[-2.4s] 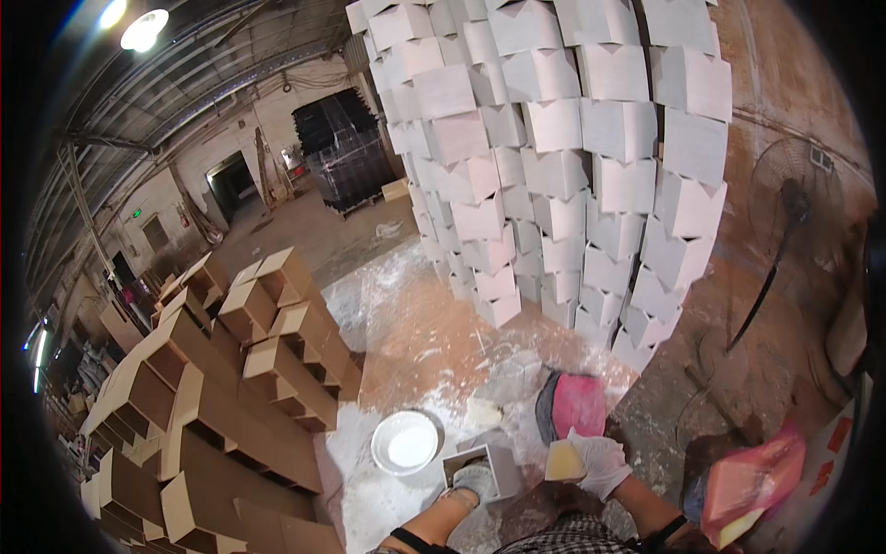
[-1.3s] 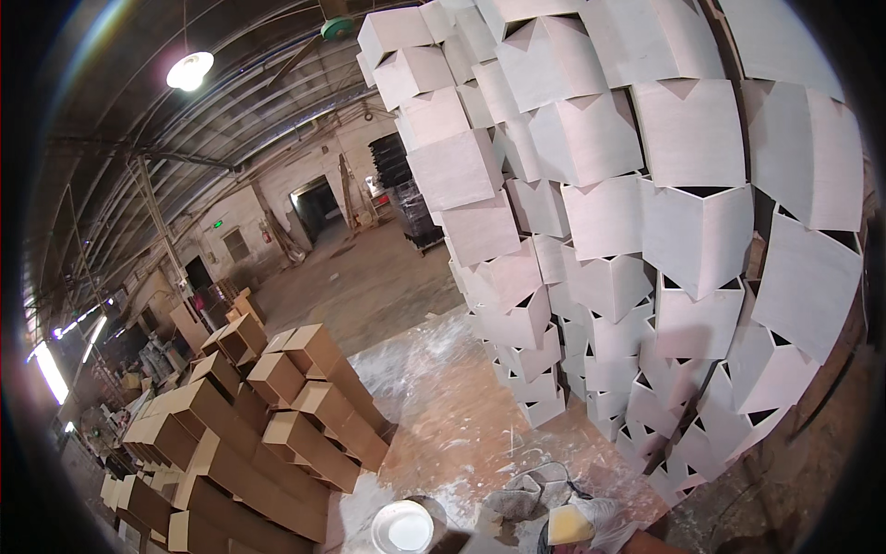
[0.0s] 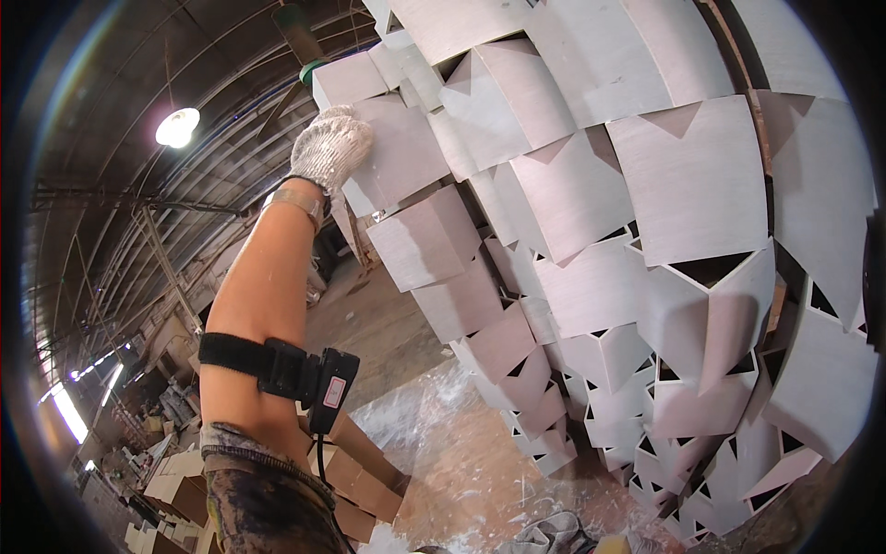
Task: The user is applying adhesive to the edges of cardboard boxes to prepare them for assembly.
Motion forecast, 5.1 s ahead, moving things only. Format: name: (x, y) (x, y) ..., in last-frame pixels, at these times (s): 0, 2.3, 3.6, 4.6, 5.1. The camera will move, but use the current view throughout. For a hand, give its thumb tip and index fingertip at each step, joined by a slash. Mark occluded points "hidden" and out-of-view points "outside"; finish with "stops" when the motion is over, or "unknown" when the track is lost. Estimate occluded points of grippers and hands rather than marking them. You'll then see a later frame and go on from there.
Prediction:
white-coated small box: (388, 152) (412, 249) hidden hidden hidden
yellow sponge block: (611, 546) outside outside outside outside
left hand: (357, 137)/(356, 135) (463, 543)/(482, 529) outside outside outside
right hand: outside/(630, 531) outside/(616, 542) outside outside outside

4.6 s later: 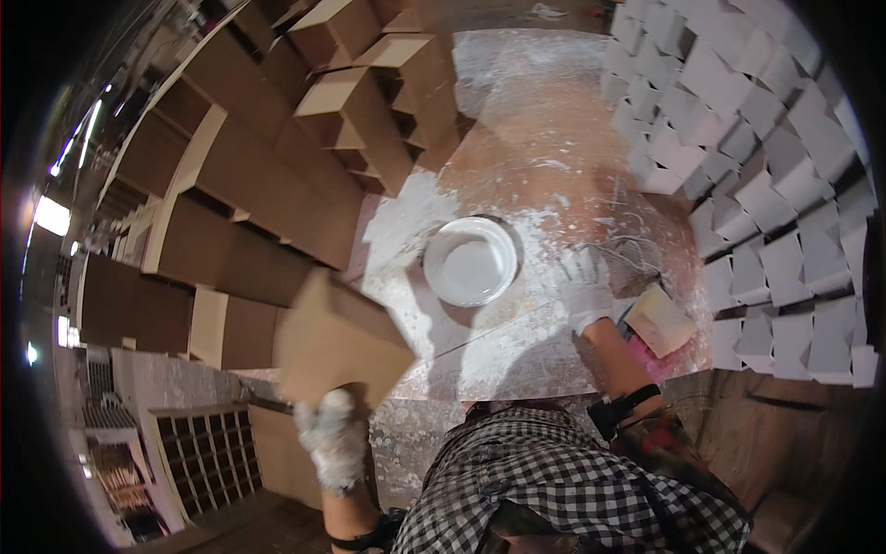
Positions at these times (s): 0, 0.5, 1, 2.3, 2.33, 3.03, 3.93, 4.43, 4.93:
small brown open box: (341, 346) (414, 361) (414, 373) (412, 382) (411, 381) (413, 380) stops
white-soaked applicator sponge: hidden (531, 306) (434, 366) (419, 382) (422, 386) (444, 370) (421, 350) (440, 320) (453, 365)
left hand: (331, 400)/(312, 378) (382, 378)/(393, 365) (390, 390)/(403, 375) (390, 396)/(402, 380) (389, 395)/(401, 379) (384, 396)/(396, 382) (389, 393)/(396, 380) (397, 385)/(400, 372) (390, 392)/(398, 377)
right hand: (565, 284)/(561, 260) (528, 321)/(519, 308) (441, 386)/(423, 370) (429, 393)/(418, 392) (435, 397)/(423, 397) (458, 377)/(454, 374) (422, 357)/(419, 355) (441, 332)/(447, 322) (459, 365)/(461, 362)

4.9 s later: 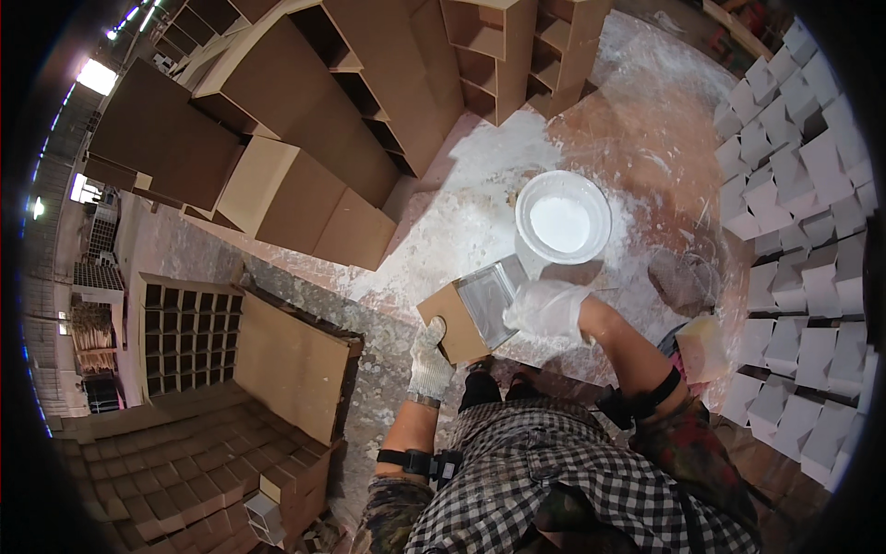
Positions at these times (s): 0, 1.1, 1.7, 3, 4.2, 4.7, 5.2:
white-soaked applicator sponge: (516, 314) (531, 284) (521, 301) (533, 307) (509, 300) (506, 266) (479, 331)
right hand: (525, 317)/(525, 314) (528, 275)/(521, 267) (507, 284)/(506, 295) (531, 309)/(523, 308) (513, 313)/(502, 301) (498, 266)/(498, 261) (492, 339)/(473, 322)

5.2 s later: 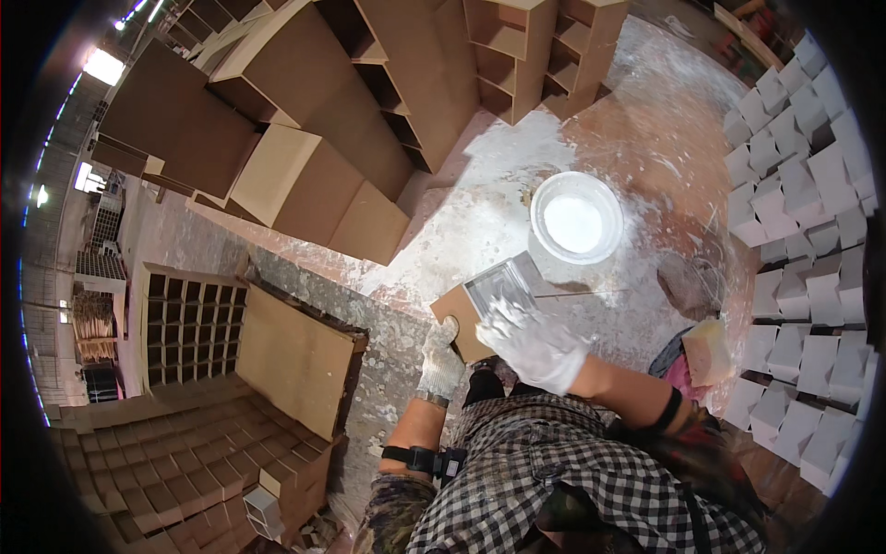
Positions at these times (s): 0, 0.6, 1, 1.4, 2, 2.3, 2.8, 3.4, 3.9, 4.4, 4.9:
small brown open box: (480, 309) (485, 308) (483, 307) (483, 306) (488, 303) (489, 300) (494, 283) (501, 286) (521, 276) (528, 277) (533, 292)
white-soaked applicator sponge: (494, 328) (504, 334) (527, 277) (522, 293) (547, 306) (539, 339) (625, 325) (618, 338) (596, 302) (570, 232) (590, 227)
left hand: (452, 320)/(461, 307) (452, 318)/(460, 304) (450, 315)/(458, 304) (447, 314)/(455, 303) (456, 311)/(464, 298) (461, 306)/(471, 294) (458, 277)/(469, 267) (468, 282)/(479, 272) (511, 294)/(524, 267) (520, 297)/(530, 270) (522, 316)/(533, 285)
right hand: (508, 337)/(489, 319) (515, 354)/(494, 328) (538, 300)/(521, 276) (534, 307)/(512, 291) (542, 310)/(537, 298) (553, 353)/(543, 328) (643, 341)/(644, 321) (600, 347)/(612, 310) (586, 310)/(576, 282) (572, 243)/(567, 231) (584, 240)/(577, 217)

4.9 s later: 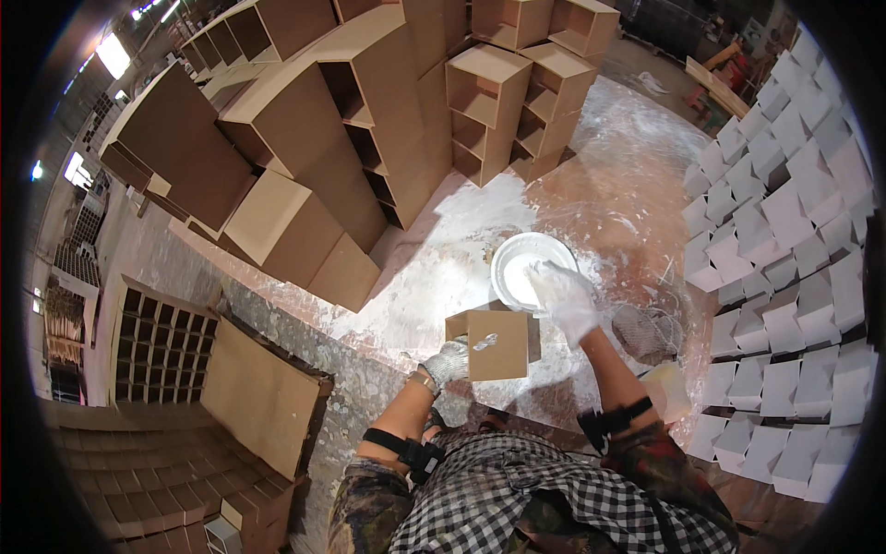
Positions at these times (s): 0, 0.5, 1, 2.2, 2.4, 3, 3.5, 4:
white-soaked applicator sponge: (544, 283) (502, 349) (504, 347) (495, 336) (487, 378) (491, 330) (531, 352) (506, 419)
left hand: (481, 365)/(492, 336) (483, 363)/(492, 342) (481, 365)/(488, 345) (487, 366)/(491, 355) (488, 366)/(491, 352) (484, 353)/(492, 343) (478, 362)/(481, 352) (479, 363)/(481, 349)
right hand: (539, 295)/(532, 274) (514, 364)/(497, 339) (514, 366)/(499, 352) (496, 356)/(484, 342) (496, 377)/(478, 362) (502, 349)/(484, 332) (530, 372)/(516, 350) (514, 415)/(503, 398)

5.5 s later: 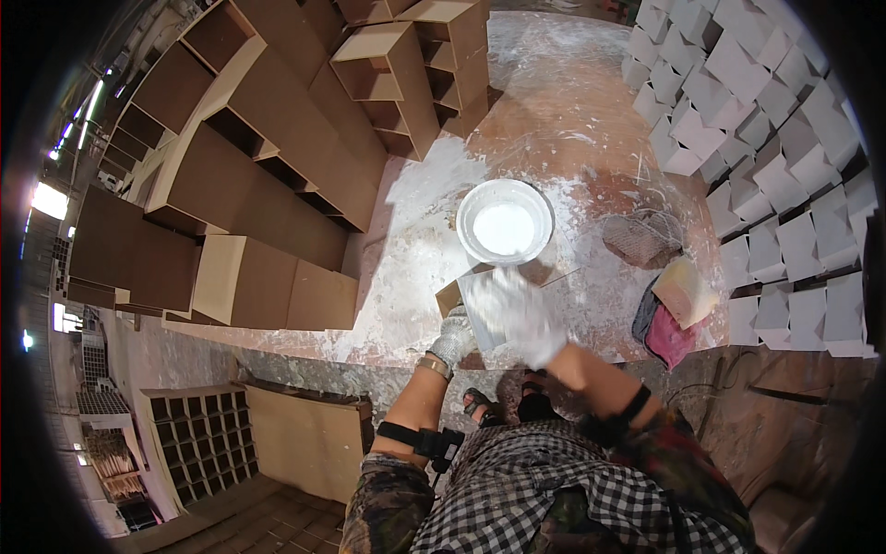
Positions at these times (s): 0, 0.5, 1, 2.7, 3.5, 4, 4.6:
small brown open box: (485, 307) (493, 305) (493, 304) (493, 306) (494, 302) (496, 292) (497, 321)
white-soaked applicator sponge: (487, 299) (478, 296) (515, 269) (515, 261) (510, 256) (491, 323) (488, 274)
left hand: (491, 326)/(492, 312) (497, 331)/(494, 318) (495, 321)/(493, 308) (512, 318)/(502, 296) (501, 304)/(497, 279) (501, 302)/(498, 288) (508, 310)/(499, 300)
right hand: (495, 317)/(478, 299) (489, 305)/(472, 285) (522, 282)/(501, 267) (517, 282)/(502, 263) (514, 276)/(500, 246) (495, 338)/(482, 313) (494, 292)/(478, 273)

